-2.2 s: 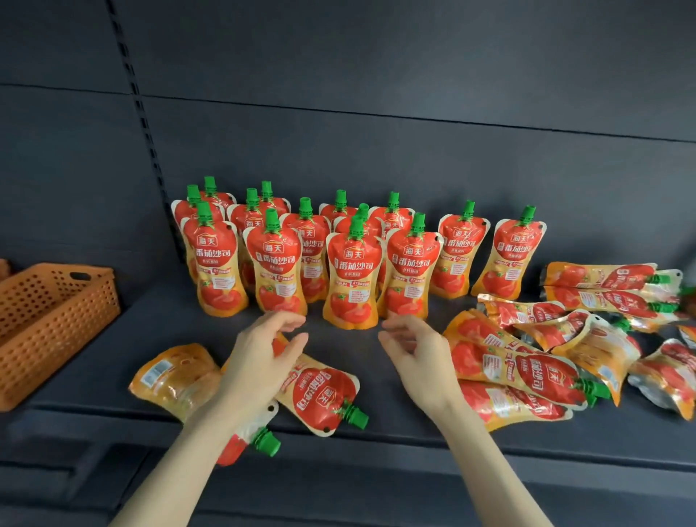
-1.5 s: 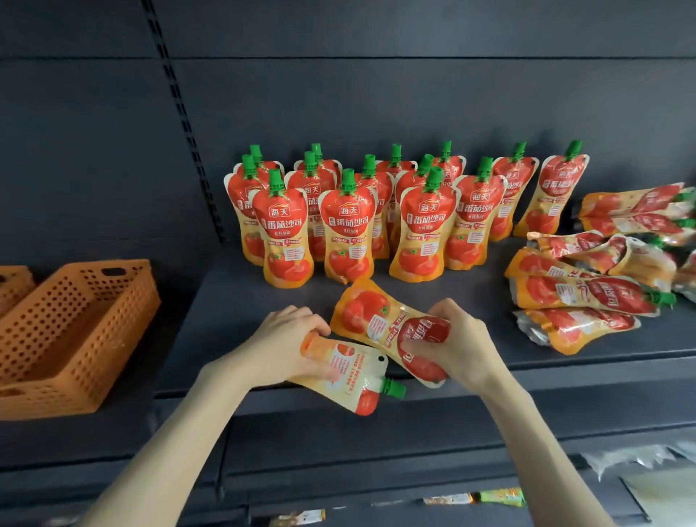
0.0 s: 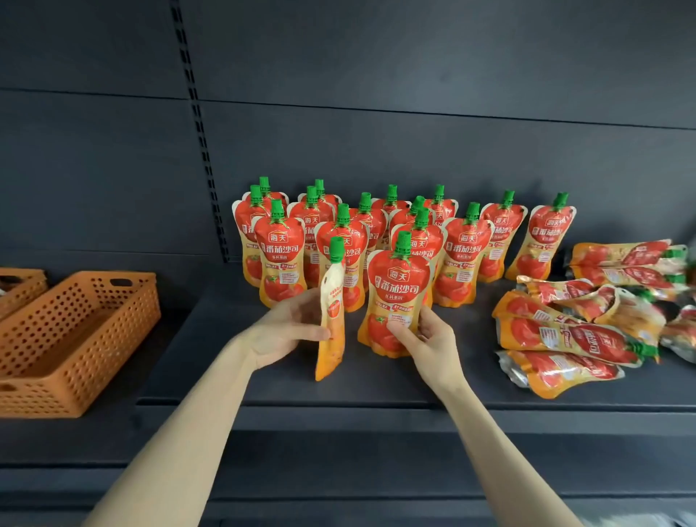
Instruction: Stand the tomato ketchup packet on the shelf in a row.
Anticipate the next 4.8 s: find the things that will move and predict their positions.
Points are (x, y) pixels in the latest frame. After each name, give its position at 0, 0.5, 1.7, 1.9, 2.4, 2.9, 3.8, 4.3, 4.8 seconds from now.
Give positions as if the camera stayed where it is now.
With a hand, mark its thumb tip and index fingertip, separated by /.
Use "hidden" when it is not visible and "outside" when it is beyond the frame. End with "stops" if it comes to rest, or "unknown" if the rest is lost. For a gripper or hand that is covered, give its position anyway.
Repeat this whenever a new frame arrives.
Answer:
red ketchup pouch with green cap: (332, 315) (331, 296) (330, 288) (330, 286) (343, 313) stops
red ketchup pouch with green cap: (620, 254) (620, 254) (620, 254) (620, 254) (620, 254) (620, 254) (634, 249) (652, 223) (606, 230)
red ketchup pouch with green cap: (620, 277) (620, 277) (620, 277) (620, 277) (620, 277) (620, 277) (639, 273) (666, 250) (636, 238)
left hand: (339, 339)/(343, 297) (346, 312)/(332, 282) (342, 317)/(320, 282) (337, 321)/(316, 286) (425, 332)/(431, 323) (650, 361)/(658, 362) (646, 247)/(622, 240) (646, 222)/(634, 231) (599, 227)/(593, 226)
right hand: (390, 322)/(395, 304) (391, 318)/(400, 294) (388, 323)/(399, 293) (391, 324)/(404, 295) (508, 328)/(502, 319) outside (645, 272)/(655, 270) (667, 243)/(676, 232) (626, 221)/(631, 209)

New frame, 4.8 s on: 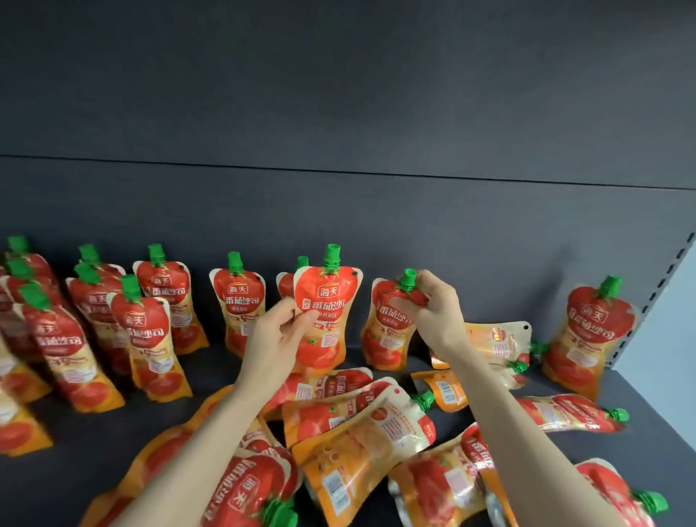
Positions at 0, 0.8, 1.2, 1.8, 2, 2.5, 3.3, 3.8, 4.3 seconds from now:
red ketchup pouch with green cap: (324, 315) (303, 318) (303, 314) (228, 317) (228, 322) (233, 328) (234, 328) (220, 328) (220, 328)
red ketchup pouch with green cap: (391, 323) (377, 319) (373, 322) (360, 321) (359, 321) (361, 321) (362, 321) (350, 322) (350, 322)
left hand: (314, 311)/(318, 307) (294, 313)/(302, 307) (291, 307)/(298, 305) (217, 308)/(221, 320) (216, 314)/(222, 317) (249, 340)/(237, 311) (250, 343)/(230, 311) (250, 418)/(255, 390) (229, 522)/(253, 441)
right hand: (391, 297)/(397, 281) (379, 319)/(384, 300) (377, 319)/(381, 304) (366, 317)/(371, 307) (365, 315)/(371, 306) (359, 328)/(369, 311) (361, 332)/(382, 312) (353, 389)/(356, 378) (323, 458)/(343, 454)

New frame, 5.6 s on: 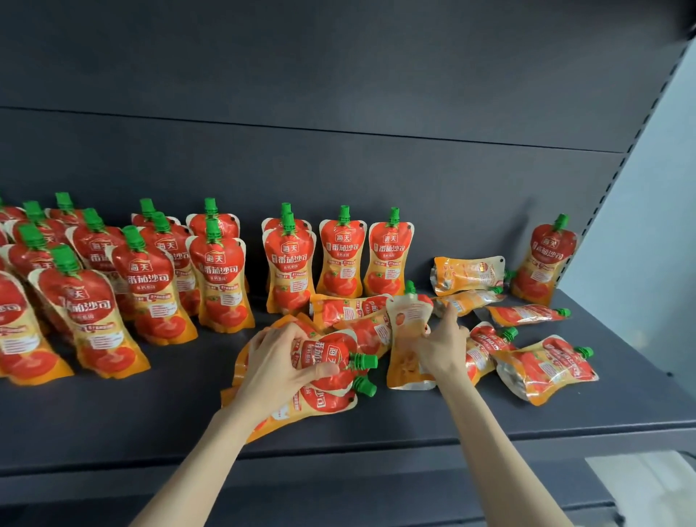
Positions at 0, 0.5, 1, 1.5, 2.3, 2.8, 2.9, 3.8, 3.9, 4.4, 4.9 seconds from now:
red ketchup pouch with green cap: (304, 353) (317, 322) (319, 306) (328, 304) (170, 320) (166, 332) (168, 331) (146, 333) stops
red ketchup pouch with green cap: (410, 339) (396, 316) (385, 327) (405, 313) (260, 307) (241, 322) (242, 321) (223, 318) stops
left hand: (340, 364)/(309, 342) (333, 305)/(313, 284) (336, 279)/(314, 277) (342, 280)/(333, 263) (170, 306)/(170, 286) (176, 349)/(164, 310) (172, 354)/(163, 316) (151, 353)/(133, 317) (152, 352)/(134, 317) (147, 347)/(127, 315) (127, 360)/(105, 336)
right hand: (399, 336)/(437, 307) (398, 317)/(400, 303) (377, 301)/(390, 286) (393, 295)/(390, 290) (255, 290)/(256, 271) (222, 337)/(238, 303) (225, 337)/(241, 305) (209, 338)/(227, 310) (211, 338)/(230, 310) (212, 333)/(232, 306) (244, 337)/(253, 319)

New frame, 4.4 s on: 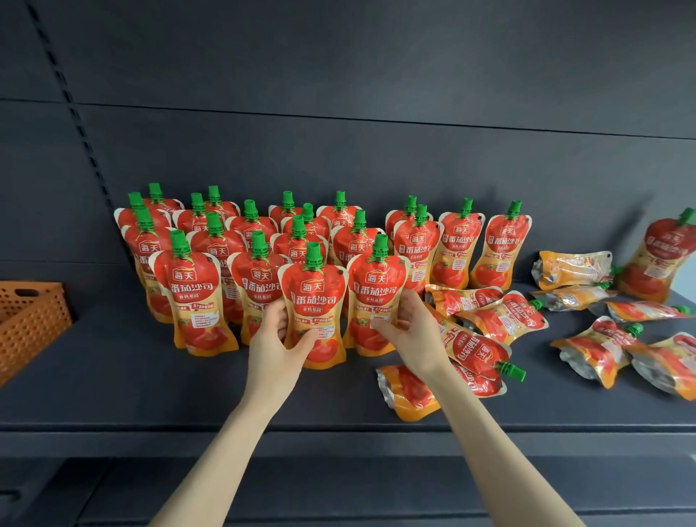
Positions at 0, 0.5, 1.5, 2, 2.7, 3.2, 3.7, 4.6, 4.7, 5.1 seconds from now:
red ketchup pouch with green cap: (463, 300) (463, 300) (452, 299) (457, 301) (481, 295) (481, 272) (477, 271) (482, 267) (483, 267) (523, 260)
red ketchup pouch with green cap: (503, 317) (503, 317) (508, 318) (506, 320) (560, 292) (549, 268) (531, 271) (526, 268) (526, 268) (550, 261)
left hand: (321, 326)/(298, 296) (315, 336)/(295, 314) (510, 288)/(483, 275) (510, 301)/(474, 283) (514, 274)/(499, 270) (486, 260)/(475, 254) (478, 280)/(477, 263) (475, 288)/(462, 267) (473, 290)/(456, 271) (498, 317)/(481, 306)
right hand: (372, 316)/(384, 291) (404, 320)/(407, 304) (526, 299)/(520, 282) (519, 314)/(518, 278) (564, 263)/(570, 231) (539, 246)/(547, 228) (516, 279)/(519, 260) (513, 280)/(520, 265) (516, 282)/(522, 266) (561, 300)/(559, 294)

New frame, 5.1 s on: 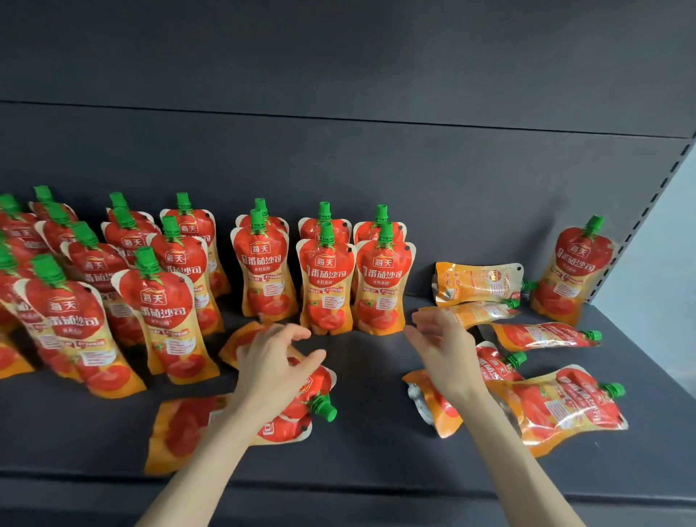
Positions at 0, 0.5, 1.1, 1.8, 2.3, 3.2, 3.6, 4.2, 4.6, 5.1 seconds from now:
red ketchup pouch with green cap: (277, 369) (298, 373) (329, 377) (337, 374) (344, 343) (314, 314) (313, 313) (311, 313) (311, 314) (309, 306)
red ketchup pouch with green cap: (457, 389) (453, 392) (436, 412) (428, 407) (443, 377) (382, 322) (381, 320) (379, 318) (379, 318) (381, 311)
left hand: (323, 343)/(312, 329) (358, 390)/(347, 365) (383, 407)/(373, 364) (380, 403)/(369, 363) (390, 358)/(373, 323) (320, 322)/(313, 294) (320, 335)/(314, 301) (317, 335)/(312, 301) (317, 337)/(310, 301) (306, 357)/(283, 327)
right hand: (406, 324)/(408, 317) (431, 401)/(418, 401) (420, 426)/(439, 377) (415, 405)/(447, 387) (434, 382)/(460, 357) (369, 354)/(382, 323) (369, 353)/(382, 323) (371, 348)/(387, 325) (370, 349)/(384, 325) (393, 360)/(410, 335)

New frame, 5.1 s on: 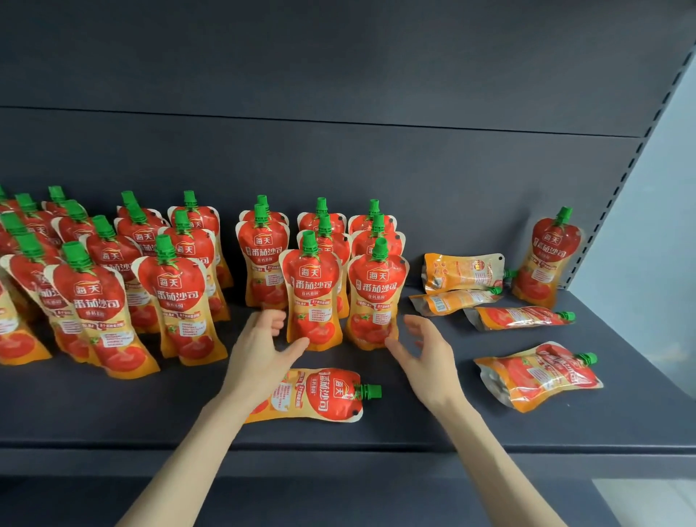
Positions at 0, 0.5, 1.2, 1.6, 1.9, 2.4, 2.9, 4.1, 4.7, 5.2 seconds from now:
red ketchup pouch with green cap: (299, 394) (348, 418) (446, 412) (459, 414) (469, 384) (350, 343) (341, 335) (343, 330) (344, 331) (356, 328)
red ketchup pouch with green cap: (537, 375) (555, 377) (552, 402) (546, 399) (532, 360) (412, 329) (412, 326) (413, 325) (416, 327) (423, 320)
left hand: (308, 335)/(286, 310) (399, 397)/(386, 373) (477, 407)/(459, 373) (494, 414)/(458, 382) (475, 360)/(456, 339) (353, 327)/(342, 305) (349, 352)/(340, 322) (344, 356)/(328, 327) (342, 362)/(319, 328) (478, 370)/(484, 368)
right hand: (387, 337)/(402, 315) (518, 382)/(495, 377) (535, 409)/(580, 375) (551, 410)/(563, 399) (540, 384)/(550, 374) (413, 343)/(416, 324) (408, 353)/(416, 338) (410, 358)/(416, 336) (422, 359)/(432, 331) (539, 344)/(530, 340)

